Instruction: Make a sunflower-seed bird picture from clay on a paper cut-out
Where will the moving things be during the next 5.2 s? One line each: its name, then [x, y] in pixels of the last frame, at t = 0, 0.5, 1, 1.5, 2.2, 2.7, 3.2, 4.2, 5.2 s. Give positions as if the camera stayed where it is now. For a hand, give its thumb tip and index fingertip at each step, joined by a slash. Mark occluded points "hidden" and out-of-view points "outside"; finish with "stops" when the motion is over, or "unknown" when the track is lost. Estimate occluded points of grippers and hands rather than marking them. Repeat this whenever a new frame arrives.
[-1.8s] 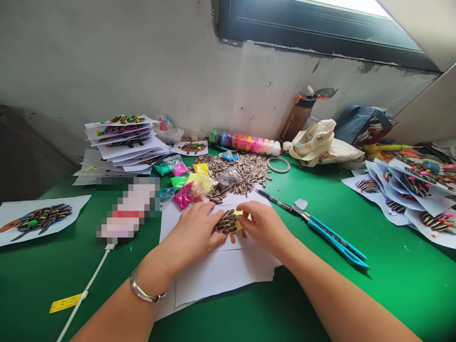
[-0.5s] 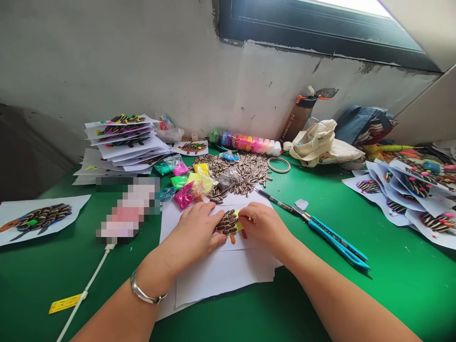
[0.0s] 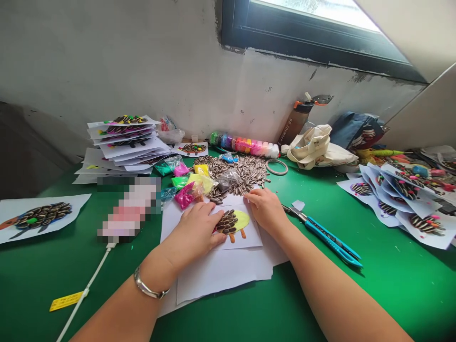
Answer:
striped sunflower seed: hidden [248, 201] [250, 202] [239, 222] [237, 221] [235, 221] [236, 222] [235, 222] hidden
right hand: [253, 200]/[243, 201] [253, 200]/[247, 202] [255, 205]/[251, 205] [248, 220]/[242, 227] [245, 220]/[241, 226] [242, 223]/[241, 228] [247, 223]/[246, 232] [245, 223]/[245, 233] [264, 183]/[262, 187]

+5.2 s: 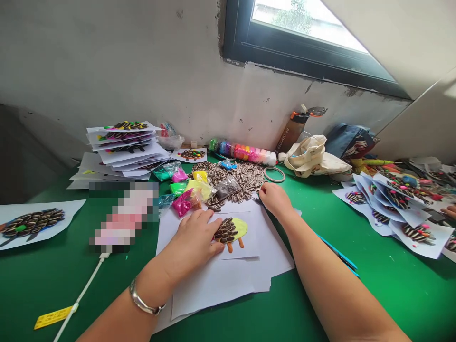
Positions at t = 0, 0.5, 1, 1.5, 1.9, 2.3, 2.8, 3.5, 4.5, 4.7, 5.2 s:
striped sunflower seed: [258, 194] [240, 235] [238, 236] [235, 235] [233, 236] [236, 236] [237, 237] [237, 238] hidden hidden hidden
left hand: [220, 243]/[223, 227] [220, 246]/[224, 226] [220, 245]/[223, 223] [220, 245]/[223, 224] [220, 245]/[224, 223] [221, 245]/[223, 222] [221, 244]/[223, 223] [220, 244]/[223, 223] [223, 241]/[223, 228] [222, 239]/[221, 230] [217, 225]/[216, 229]
right hand: [263, 191]/[261, 195] [247, 235]/[242, 236] [247, 238]/[240, 240] [245, 237]/[239, 243] [242, 237]/[235, 245] [246, 237]/[243, 244] [247, 238]/[243, 246] [250, 234]/[244, 243] [244, 227]/[238, 236] [246, 226]/[239, 234] [239, 199]/[235, 201]

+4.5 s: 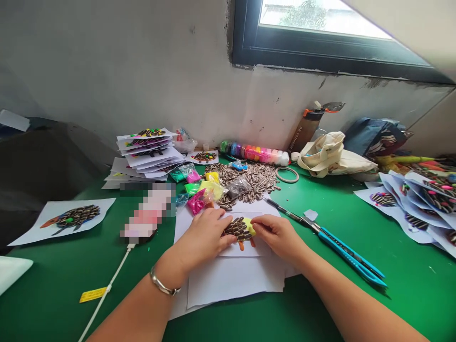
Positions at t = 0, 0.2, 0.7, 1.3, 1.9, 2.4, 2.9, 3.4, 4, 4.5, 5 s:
striped sunflower seed: hidden hidden hidden [246, 194] [250, 217] [247, 217] [245, 219] [247, 217] [245, 219] hidden hidden
left hand: [235, 237]/[234, 226] [234, 236]/[233, 228] [229, 222]/[227, 226] [226, 223]/[228, 223] [228, 226]/[224, 232] [228, 228]/[227, 231] [231, 229]/[230, 231] [232, 229]/[230, 229] [233, 232]/[227, 233] stops
right hand: [256, 225]/[249, 233] [257, 224]/[250, 231] [250, 198]/[246, 200] [252, 198]/[248, 203] [256, 218]/[250, 218] [255, 217]/[246, 217] [253, 218]/[243, 219] [254, 217]/[245, 218] [254, 219]/[250, 225] [256, 207]/[248, 208] [248, 205]/[246, 212]

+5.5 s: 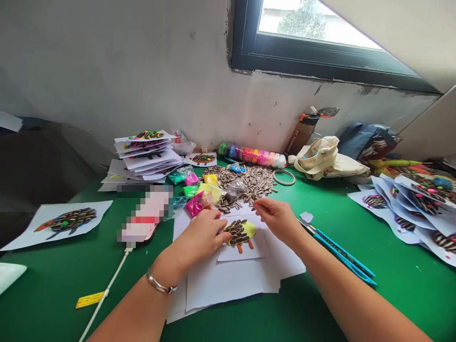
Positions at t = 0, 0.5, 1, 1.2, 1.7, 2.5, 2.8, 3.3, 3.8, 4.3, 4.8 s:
striped sunflower seed: [254, 209] [250, 225] [245, 224] [245, 225] [246, 224] hidden hidden hidden hidden hidden hidden
striped sunflower seed: hidden hidden hidden hidden hidden hidden hidden [257, 214] [250, 229] [246, 228] [244, 228]
right hand: [255, 207]/[252, 211] [256, 223]/[248, 227] [253, 223]/[244, 227] [251, 224]/[243, 228] [255, 224]/[249, 229] [257, 210]/[250, 211] [254, 205]/[249, 207] [260, 214]/[257, 216] [258, 228]/[251, 229] [254, 227]/[247, 230] [253, 229]/[247, 231]

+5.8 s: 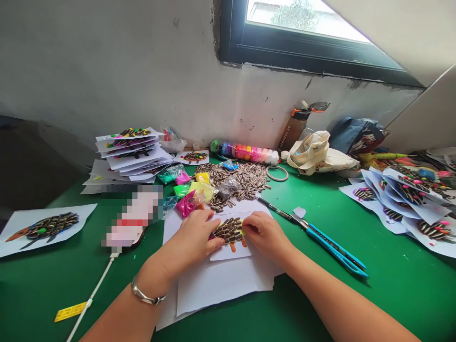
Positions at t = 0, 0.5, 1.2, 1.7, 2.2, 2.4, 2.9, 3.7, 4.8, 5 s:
right hand: [247, 227]/[245, 236] [245, 200]/[239, 204] [245, 198]/[243, 203] [252, 231]/[244, 236] [249, 229]/[242, 238] [248, 228]/[242, 239] [248, 230]/[242, 238] [248, 232]/[246, 243] [248, 201]/[247, 206] [249, 201]/[248, 205]

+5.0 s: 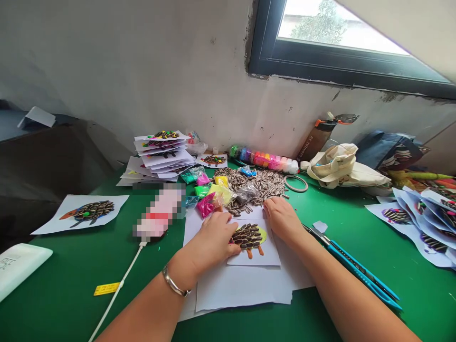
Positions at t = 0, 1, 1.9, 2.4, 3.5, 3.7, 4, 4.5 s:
left hand: [238, 248]/[237, 239] [238, 245]/[238, 233] stops
right hand: [267, 207]/[266, 212] [269, 231]/[265, 233] [273, 237]/[265, 244] [270, 237]/[265, 249] [268, 239]/[264, 251] [266, 239]/[263, 250] [269, 238]/[265, 247] [269, 233]/[260, 237]

